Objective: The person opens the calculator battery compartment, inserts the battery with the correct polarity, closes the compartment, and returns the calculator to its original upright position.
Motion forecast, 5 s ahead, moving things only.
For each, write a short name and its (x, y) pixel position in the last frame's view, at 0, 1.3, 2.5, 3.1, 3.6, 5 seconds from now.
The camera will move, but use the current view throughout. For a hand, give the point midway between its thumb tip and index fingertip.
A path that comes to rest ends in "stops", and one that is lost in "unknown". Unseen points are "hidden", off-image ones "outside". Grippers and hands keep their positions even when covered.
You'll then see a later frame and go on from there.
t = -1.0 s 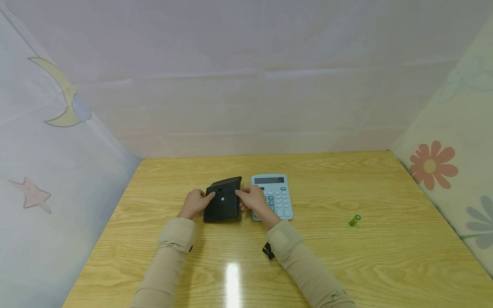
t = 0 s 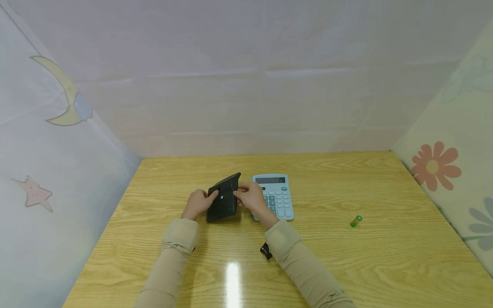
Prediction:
left hand: (218, 199) (221, 191) (223, 189) stops
right hand: (239, 190) (237, 186) (233, 184) (232, 183) (230, 184) (226, 200)

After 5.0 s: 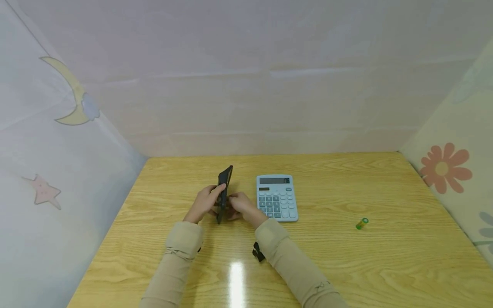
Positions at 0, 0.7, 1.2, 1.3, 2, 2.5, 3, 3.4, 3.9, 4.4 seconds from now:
left hand: (227, 185) (227, 187) (229, 189) (229, 189) (222, 187) (217, 187) (208, 188) (205, 189) (203, 192) (205, 194)

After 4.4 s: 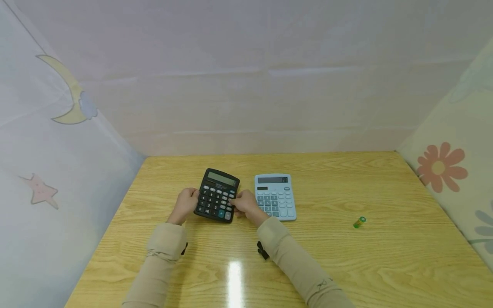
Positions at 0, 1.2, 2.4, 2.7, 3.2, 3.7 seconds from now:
left hand: (204, 193) (202, 193) (204, 199) (205, 198) (209, 198) (213, 202)

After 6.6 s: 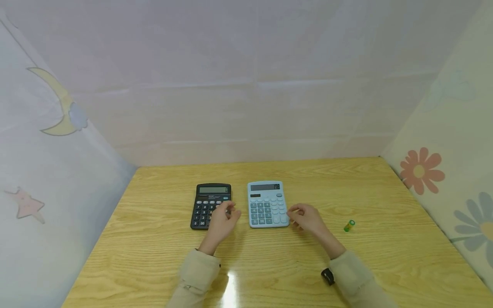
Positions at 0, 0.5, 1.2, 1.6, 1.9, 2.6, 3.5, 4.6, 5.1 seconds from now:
left hand: (244, 208) (248, 204) (251, 204) (257, 208) (261, 209) (261, 211) (262, 205) (269, 202) (272, 205)
right hand: (294, 213) (298, 208) (294, 205) (290, 205) (291, 205) (290, 204) (290, 200) (287, 193) (286, 191)

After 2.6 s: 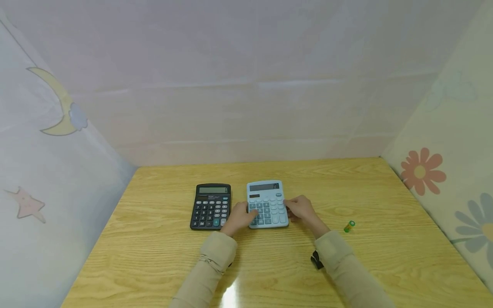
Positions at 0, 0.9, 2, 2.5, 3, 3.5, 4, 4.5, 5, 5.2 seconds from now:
left hand: (261, 211) (262, 205) (268, 202) (272, 205) (271, 203) (271, 203) (272, 203) (274, 207) (272, 202) (271, 202)
right hand: (290, 204) (290, 201) (287, 193) (285, 191) (284, 194) (282, 193) (282, 192) (281, 192) (277, 190) (276, 191)

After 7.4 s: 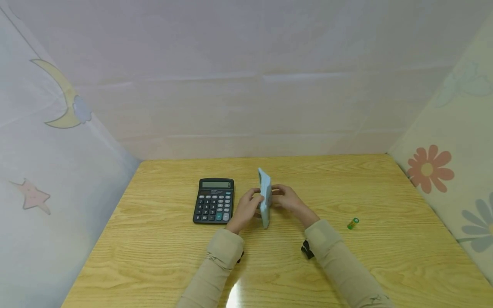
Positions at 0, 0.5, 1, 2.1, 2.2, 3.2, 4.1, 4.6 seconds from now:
left hand: (268, 193) (266, 193) (264, 192) (262, 195) (262, 195) (253, 200) (256, 205) (257, 208)

